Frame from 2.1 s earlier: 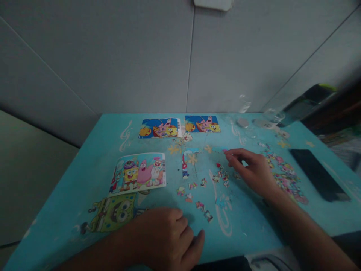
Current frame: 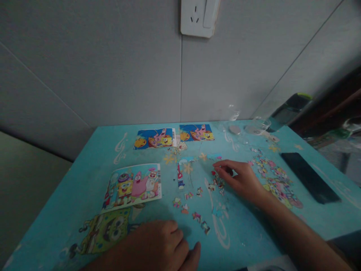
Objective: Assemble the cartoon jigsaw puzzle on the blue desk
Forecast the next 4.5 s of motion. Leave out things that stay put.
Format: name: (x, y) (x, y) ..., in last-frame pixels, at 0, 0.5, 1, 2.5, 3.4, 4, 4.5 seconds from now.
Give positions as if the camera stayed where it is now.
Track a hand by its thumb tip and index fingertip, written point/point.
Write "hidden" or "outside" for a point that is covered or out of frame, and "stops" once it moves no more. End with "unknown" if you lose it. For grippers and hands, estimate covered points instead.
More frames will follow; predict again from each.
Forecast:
light blue puzzle piece: (217, 212) (217, 212) (217, 212) (217, 212) (210, 183) (207, 167) (199, 158)
left hand: (186, 251)/(197, 247) (189, 255)/(200, 247) (190, 255)/(199, 247) (191, 260)/(199, 247) (192, 250)/(197, 245) (191, 253)/(199, 245) (189, 253)/(196, 246)
right hand: (218, 169)/(214, 169) (217, 170)/(214, 169) (217, 170)/(214, 170) (215, 184)/(212, 184) (213, 206)/(213, 209) (211, 166)/(210, 163) (203, 157)/(201, 156)

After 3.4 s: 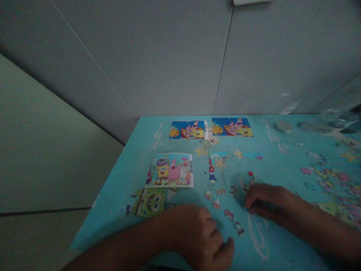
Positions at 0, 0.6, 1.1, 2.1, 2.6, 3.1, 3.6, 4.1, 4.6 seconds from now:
light blue puzzle piece: (247, 183) (243, 166) (233, 154) (230, 154) (231, 154) (231, 155) hidden hidden hidden
left hand: (224, 245)/(230, 242) (222, 248)/(232, 243) (219, 246)/(229, 243) (220, 162)/(229, 159) (223, 163)/(230, 158) (230, 166)/(232, 158) (236, 173)/(238, 155) (236, 176)/(238, 160) (240, 177)/(236, 159)
right hand: (250, 209)/(248, 212) (249, 165)/(246, 162) (238, 154)/(235, 153) (236, 160)/(231, 153) (237, 158)/(230, 152) (236, 159)/(230, 153) (241, 154)/(232, 147) (250, 158)/(244, 150) (247, 158)/(242, 153)

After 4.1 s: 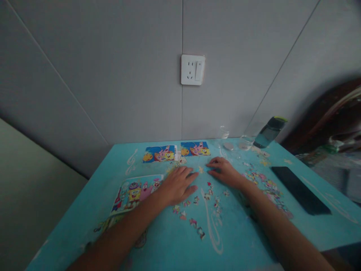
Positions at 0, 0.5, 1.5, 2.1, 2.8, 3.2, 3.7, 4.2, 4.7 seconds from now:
right hand: (209, 172)/(205, 166) (207, 172)/(204, 169) (205, 173)/(202, 169) (204, 173)/(201, 169) (206, 177)/(200, 173) (209, 176)/(200, 171) (214, 169)/(209, 168) (211, 173)/(207, 173) (212, 173)/(205, 172)

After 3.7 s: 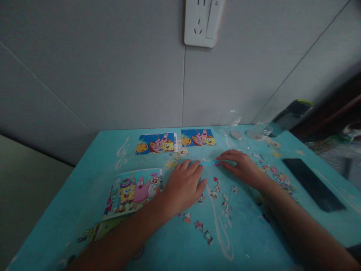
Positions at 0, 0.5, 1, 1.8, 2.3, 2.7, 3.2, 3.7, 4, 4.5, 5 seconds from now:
left hand: (207, 180)/(205, 169) (206, 180)/(205, 169) (205, 180)/(205, 169) (206, 181)/(204, 168) (207, 182)/(203, 167) (206, 182)/(202, 168) (204, 164)/(203, 169) (179, 177)/(180, 176) (177, 204)/(183, 195) (181, 220)/(190, 209) outside
right hand: (221, 162)/(216, 161) (217, 166)/(212, 166) (219, 166)/(211, 165) (212, 171)/(201, 164) (213, 172)/(201, 164) (213, 171)/(201, 165) (217, 168)/(204, 164) (214, 165)/(201, 163) (212, 163)/(201, 162) (230, 164)/(219, 163) (228, 167)/(220, 164)

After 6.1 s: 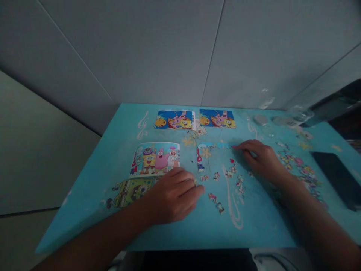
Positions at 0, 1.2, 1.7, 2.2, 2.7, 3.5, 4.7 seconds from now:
red patterned puzzle piece: (232, 161) (235, 161) (205, 166) stops
left hand: (197, 195)/(205, 191) (194, 189)/(202, 185) (198, 188)/(204, 173) (203, 195)/(205, 173) (203, 195)/(205, 173) (204, 193)/(205, 175) (204, 194)/(206, 175)
right hand: (244, 154)/(234, 150) (239, 164)/(234, 163) (209, 168)/(203, 167) (208, 167)/(202, 165) (210, 165)/(204, 164) (209, 169)/(202, 166) (210, 171)/(203, 165)

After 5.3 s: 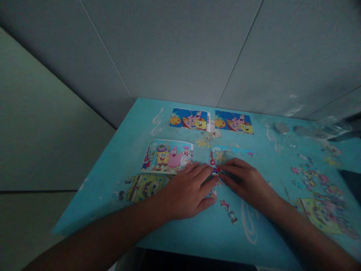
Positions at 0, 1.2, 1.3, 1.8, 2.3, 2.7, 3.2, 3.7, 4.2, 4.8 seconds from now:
white multicolored puzzle piece: hidden (255, 193) (255, 193) (255, 193) (255, 193) (255, 193) (253, 193) (240, 177) (226, 163) (224, 174)
left hand: (217, 201)/(221, 180) (216, 201)/(221, 177) (216, 200)/(221, 177) (205, 183)/(218, 175) (202, 183)/(216, 178) (203, 183)/(217, 178) (202, 183)/(216, 179) (203, 184)/(216, 179) stops
right hand: (223, 175)/(214, 169) (245, 166)/(236, 162) (249, 165)/(241, 160) (252, 164)/(244, 160) (256, 163)/(249, 161) (257, 187)/(257, 186) (255, 195)/(253, 193) (243, 179)/(241, 177) (235, 172)/(224, 164) (228, 178)/(225, 173)

